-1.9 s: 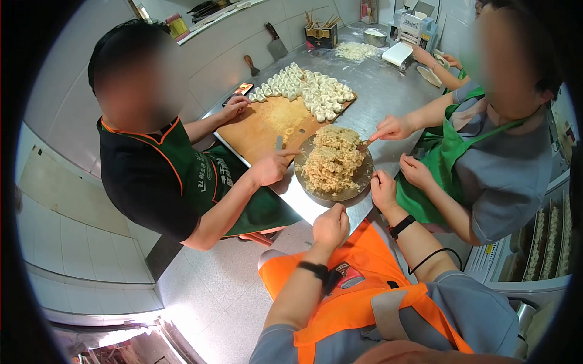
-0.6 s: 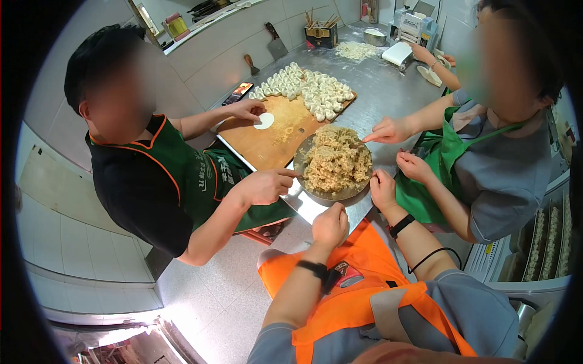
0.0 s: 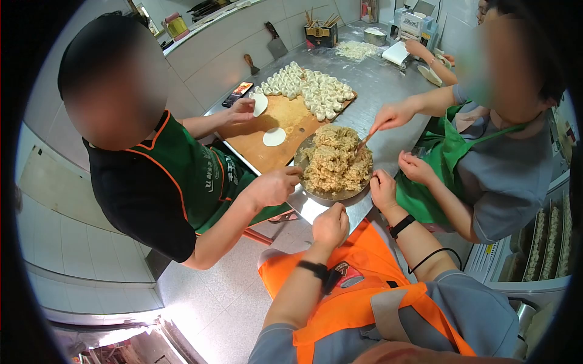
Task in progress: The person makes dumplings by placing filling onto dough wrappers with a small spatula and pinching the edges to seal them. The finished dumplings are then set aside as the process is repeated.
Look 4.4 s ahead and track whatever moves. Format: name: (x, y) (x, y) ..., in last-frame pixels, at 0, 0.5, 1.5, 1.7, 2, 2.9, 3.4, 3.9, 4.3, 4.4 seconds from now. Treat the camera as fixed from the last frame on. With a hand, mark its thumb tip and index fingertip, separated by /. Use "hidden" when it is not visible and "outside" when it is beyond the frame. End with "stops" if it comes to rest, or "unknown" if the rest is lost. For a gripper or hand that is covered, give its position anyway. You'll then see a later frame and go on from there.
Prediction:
small metal spatula: hidden hidden hidden hidden hidden (376, 125) (390, 149) (376, 210) (358, 190) (355, 191)
round dough wrapper: hidden hidden (378, 118) (378, 118) (378, 118) (378, 118) (385, 145) (336, 235) (337, 216) (341, 212)
left hand: (343, 212)/(342, 212) (342, 212)/(342, 212) (342, 212)/(342, 212) (342, 212)/(342, 212) (342, 212)/(343, 212) (344, 212)/(343, 212) (344, 213)/(345, 210) (344, 231)/(348, 223) (324, 200)/(336, 199) (325, 197)/(338, 196)
right hand: (375, 177)/(373, 176) (375, 177)/(373, 177) (375, 177)/(373, 177) (374, 177)/(373, 177) (375, 177)/(373, 177) (378, 133)/(384, 135) (388, 150)/(392, 149) (375, 201)/(370, 196) (370, 194)/(364, 191) (369, 195)/(363, 192)

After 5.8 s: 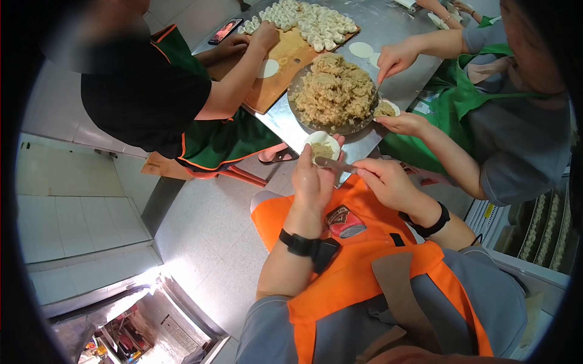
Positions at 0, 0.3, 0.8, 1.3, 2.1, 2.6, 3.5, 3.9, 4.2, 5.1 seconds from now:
small metal spatula: (337, 165) (344, 162) (338, 159) (361, 125) (346, 143) (332, 157) (352, 129) (351, 109) (342, 65) outside
round dough wrapper: (322, 147) (323, 147) (335, 158) (344, 172) (349, 181) (351, 203) (341, 170) (340, 137) (335, 36) (319, 11)
left hand: (308, 145)/(326, 135) (309, 148)/(325, 135) (322, 155)/(341, 148) (353, 171)/(349, 161) (334, 164)/(352, 161) (336, 171)/(358, 180) (336, 171)/(334, 172) (331, 159)/(336, 156) (336, 158)/(339, 159) (331, 150)/(333, 155)
right hand: (362, 171)/(356, 168) (367, 167)/(363, 165) (356, 165)/(356, 157) (356, 158)/(355, 152) (348, 159)/(352, 160) (348, 174)/(338, 171) (351, 157)/(349, 163) (356, 128)/(354, 128) (346, 38)/(349, 39) (323, 8)/(322, 15)

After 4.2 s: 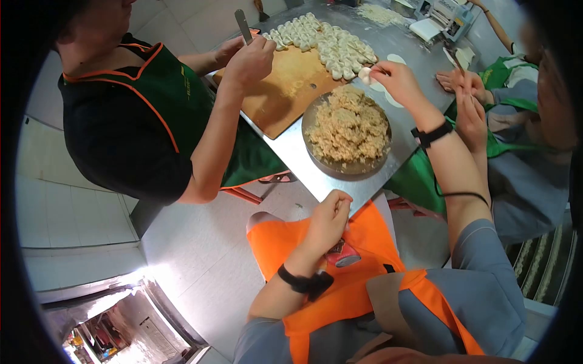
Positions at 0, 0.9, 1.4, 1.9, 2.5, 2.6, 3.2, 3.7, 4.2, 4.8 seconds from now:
small metal spatula: (370, 108) (352, 21) (391, 112) (352, 151) (417, 101) (413, 101) (400, 101) (365, 183) (369, 182) (369, 175)
round dough wrapper: (366, 75) (355, 46) hidden hidden hidden hidden hidden hidden hidden hidden
round dough wrapper: (394, 97) (394, 97) (394, 97) (394, 97) (394, 97) (394, 97) (394, 104) (362, 205) (356, 215) (353, 208)
left hand: (347, 201)/(349, 201) (340, 188)/(341, 193) (401, 225)/(402, 210) (400, 233)/(396, 224) (370, 217)/(374, 215) (364, 216)/(369, 216) (357, 213)/(363, 214) (361, 206)/(366, 201) (357, 216)/(357, 202) (353, 205)/(359, 194)
right hand: (372, 74)/(374, 74) (353, 36)/(350, 43) (381, 132)/(370, 135) (367, 164)/(361, 157) (412, 112)/(411, 116) (410, 106)/(414, 110) (404, 108)/(409, 110) (375, 200)/(373, 190) (366, 204)/(365, 204) (395, 184)/(389, 171)

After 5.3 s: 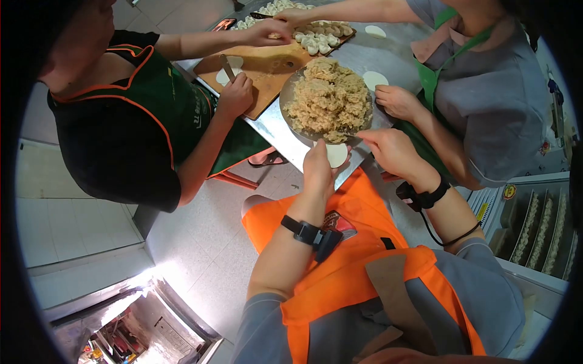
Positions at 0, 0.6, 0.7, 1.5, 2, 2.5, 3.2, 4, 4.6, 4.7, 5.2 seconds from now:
small metal spatula: (348, 136) (333, 165) (337, 158) (331, 170) (336, 159) (351, 151) (326, 159) (343, 169) (344, 134) (326, 99) (278, 25)
round dough wrapper: (334, 155) (320, 154) (311, 158) (316, 155) (334, 185) (324, 200) (338, 221) (336, 214) (322, 157) (316, 111) (285, 26)
left hand: (319, 141)/(333, 141) (301, 148)/(320, 142) (297, 150)/(314, 145) (299, 149)/(318, 144) (324, 166)/(344, 166) (347, 188)/(339, 176) (333, 186)/(358, 191) (336, 183)/(343, 165) (324, 163)/(322, 155) (315, 154)/(314, 141) (304, 156)/(309, 153)
right hand: (369, 144)/(360, 137) (356, 169)/(348, 166) (360, 160)/(352, 156) (355, 176)/(351, 178) (352, 174)/(354, 170) (346, 177)/(343, 171) (337, 184)/(340, 180) (343, 185)/(334, 179) (339, 146)/(342, 149) (338, 106)/(340, 109) (289, 29)/(292, 27)

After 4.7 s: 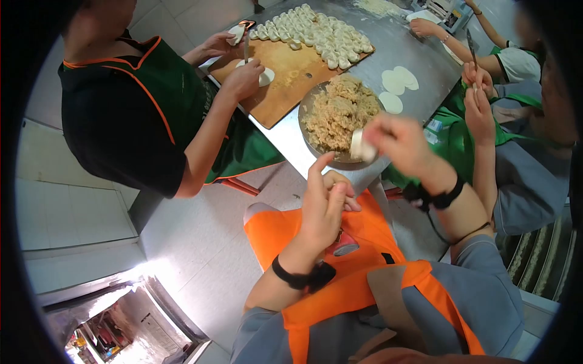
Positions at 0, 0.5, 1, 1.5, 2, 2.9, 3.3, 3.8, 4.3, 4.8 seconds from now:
small metal spatula: (354, 122) (301, 32) (349, 61) (395, 99) (378, 173) (373, 147) (353, 170) (349, 161) (368, 184) (372, 170)
round dough wrapper: (362, 146) (313, 39) hidden hidden hidden hidden hidden hidden hidden hidden
round dough wrapper: (391, 103) (391, 103) (391, 103) (393, 113) (376, 187) (351, 178) (353, 174) (345, 173) (340, 179) (360, 202)
left hand: (339, 179)/(338, 164) (320, 175)/(325, 172) (337, 178)/(341, 178) (354, 204)/(358, 205) (364, 174)/(369, 177) (336, 163)/(351, 162) (333, 155)/(349, 157) (326, 155)/(342, 158) (324, 166)/(345, 162) (360, 195)/(366, 187)
right hand: (367, 132)/(367, 134) (313, 38)/(315, 36) (377, 63)/(380, 64) (396, 108)/(402, 111) (386, 177)/(391, 173) (395, 156)/(387, 149) (378, 186)/(365, 174) (373, 173)/(364, 163) (371, 193)/(369, 178) (370, 187)/(370, 181)

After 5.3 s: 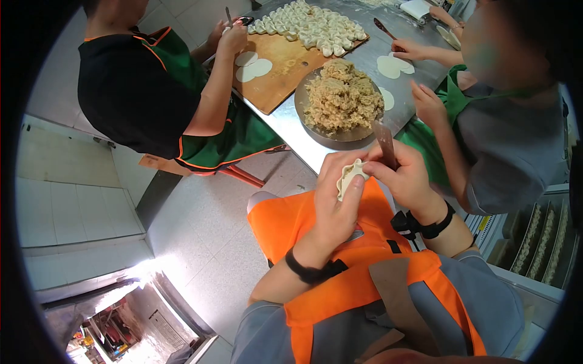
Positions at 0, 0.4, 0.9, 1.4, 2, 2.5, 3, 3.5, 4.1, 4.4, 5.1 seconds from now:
small metal spatula: (385, 144) (368, 161) (351, 144) (376, 133) (318, 70) (299, 53) (347, 26) (388, 87) (394, 120) (380, 125) (346, 150)
round dough wrapper: (351, 178) (365, 199) (357, 199) (357, 169) (326, 47) (307, 42) hidden hidden hidden hidden hidden
round dough wrapper: (386, 99) (386, 99) (386, 99) (386, 99) (386, 99) (386, 99) (385, 100) (385, 100) (376, 158) (363, 171) (342, 153)
left hand: (357, 175)/(360, 160) (357, 179)/(383, 188) (347, 178)/(368, 166) (348, 176)/(344, 168) (335, 154)/(339, 150) (315, 156)/(319, 156) (332, 166)/(336, 167) (354, 186)/(359, 189) (380, 160)/(379, 156) (365, 163)/(370, 160) (323, 137)/(342, 138)
right hand: (365, 168)/(368, 164) (364, 182)/(367, 169) (365, 179)/(362, 174) (365, 158)/(365, 161) (331, 41)/(335, 42) (312, 47)/(316, 44) (361, 42)/(367, 44) (389, 97)/(395, 99) (388, 150)/(385, 147) (397, 133)/(393, 126) (375, 170)/(360, 152)

